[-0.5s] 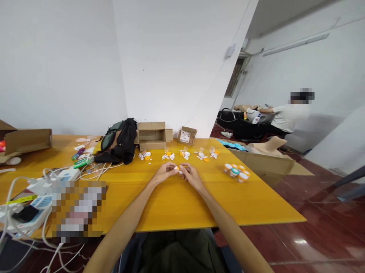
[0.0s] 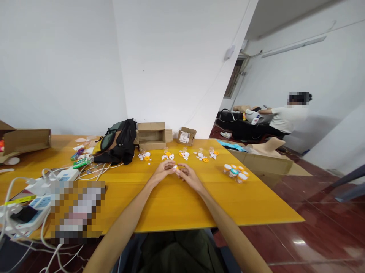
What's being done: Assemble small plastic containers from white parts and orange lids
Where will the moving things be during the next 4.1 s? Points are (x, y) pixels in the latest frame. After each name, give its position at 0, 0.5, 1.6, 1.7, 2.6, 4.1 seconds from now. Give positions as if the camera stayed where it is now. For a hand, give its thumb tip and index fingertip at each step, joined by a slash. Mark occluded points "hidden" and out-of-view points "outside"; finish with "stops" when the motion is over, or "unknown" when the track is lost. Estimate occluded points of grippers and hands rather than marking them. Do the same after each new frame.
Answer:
assembled clear container with white and orange lid: (179, 171) (182, 171) (222, 177) stops
orange lid: (147, 159) (147, 159) hidden hidden hidden (160, 185)
round white cap: (148, 155) (148, 155) hidden hidden hidden (167, 183)
small clear plastic cup: (142, 151) (142, 151) hidden hidden hidden (162, 173)
bunch of small white plastic parts: (141, 156) (141, 156) hidden hidden (152, 159) (158, 176)
left hand: (178, 171)/(175, 164) (179, 175)/(176, 167) (155, 161)/(153, 155) (153, 159)/(150, 153) (151, 161)/(152, 161) (159, 177)/(163, 171)
right hand: (176, 171)/(175, 167) (180, 175)/(179, 170) (215, 179)/(216, 170) (214, 179)/(215, 170) (210, 183)/(205, 176) (163, 177)/(162, 174)

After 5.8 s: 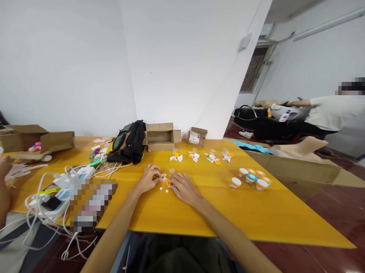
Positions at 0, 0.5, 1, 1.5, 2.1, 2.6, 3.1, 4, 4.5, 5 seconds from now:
orange lid: (168, 183) (168, 183) (168, 183) (168, 183) (168, 182) (172, 185) (174, 188) (177, 190) stops
round white cap: hidden hidden (175, 184) (175, 184) (176, 180) (176, 180) (177, 179) (178, 176) stops
left hand: (159, 179)/(161, 180) (171, 179)/(171, 182) (165, 176)/(164, 180) (162, 180)/(164, 184) (170, 186)/(171, 183) (174, 190)/(175, 185) (175, 194)/(178, 190) (165, 177)/(167, 177) (169, 192)/(167, 192) (169, 191)/(168, 193)
right hand: (169, 185)/(168, 186) (170, 180)/(169, 181) (173, 177)/(172, 179) (174, 179)/(173, 182) (175, 190)/(174, 192) (179, 185)/(176, 187) (181, 182)/(178, 185) (177, 190)/(175, 188) (176, 193)/(174, 190) (176, 193)/(174, 189)

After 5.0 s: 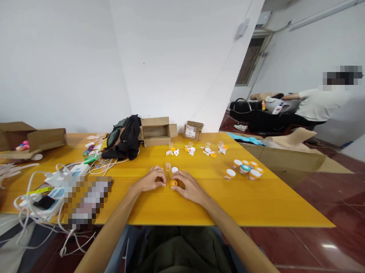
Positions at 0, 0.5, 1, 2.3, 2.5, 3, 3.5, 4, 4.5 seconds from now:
tiny white disc: (164, 184) (164, 185) (164, 184) hidden hidden hidden hidden (177, 182) (176, 183)
tiny white disc: (157, 183) (157, 183) (157, 183) (167, 180) (169, 180) (172, 181) (172, 180) (172, 182) (173, 184)
left hand: (166, 185)/(164, 187) (160, 172)/(162, 174) (159, 174)/(160, 176) (168, 180)/(168, 183) (170, 181)/(171, 183) (173, 180)/(173, 184) (172, 180)/(175, 183) (175, 184)/(175, 186) (176, 186)/(176, 187)
right hand: (172, 186)/(170, 183) (171, 185)/(168, 185) (165, 186)/(161, 189) (175, 195)/(170, 198) (180, 194)/(176, 197) (181, 192)/(179, 196) (183, 190)/(181, 195) (179, 181)/(180, 185) (176, 182)/(176, 185)

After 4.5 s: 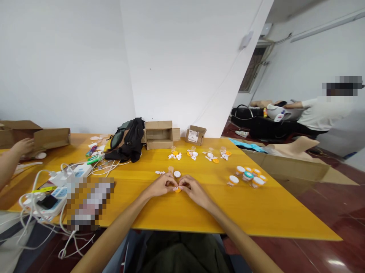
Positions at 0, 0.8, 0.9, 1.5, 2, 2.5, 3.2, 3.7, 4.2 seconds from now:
round white cap: (177, 174) (177, 174) (177, 174) (177, 174) (177, 174) (177, 174) (178, 174) (186, 171) (184, 175)
left hand: (178, 190)/(178, 192) (178, 193)/(177, 191) (178, 193)/(177, 191) (178, 192)/(177, 191) (174, 190)/(174, 183) (161, 178)/(163, 178) (165, 180)/(168, 178) (177, 191)/(179, 187) (177, 190)/(177, 186)
right hand: (179, 186)/(179, 189) (178, 187)/(177, 190) (178, 187)/(177, 190) (179, 188)/(178, 191) (183, 180)/(181, 182) (178, 176)/(175, 175) (178, 176)/(178, 178) (188, 171)/(186, 174) (184, 174)/(185, 178)

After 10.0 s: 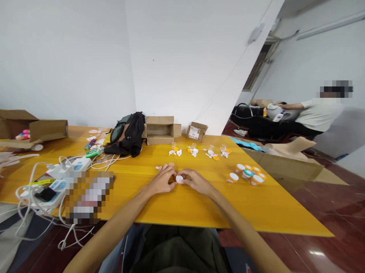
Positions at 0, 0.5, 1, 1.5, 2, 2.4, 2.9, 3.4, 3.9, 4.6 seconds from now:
bunch of small white plastic parts: (158, 168) (158, 168) (158, 168) (158, 168) (167, 172) (162, 170) (158, 167) stops
left hand: (174, 183)/(176, 181) (174, 183)/(177, 180) (172, 182)/(176, 178) (159, 173)/(164, 169) (163, 176)/(168, 171) (174, 183)/(175, 178) (178, 181)/(175, 177) (180, 181)/(178, 176) (178, 186)/(178, 176) (167, 172)/(170, 174)

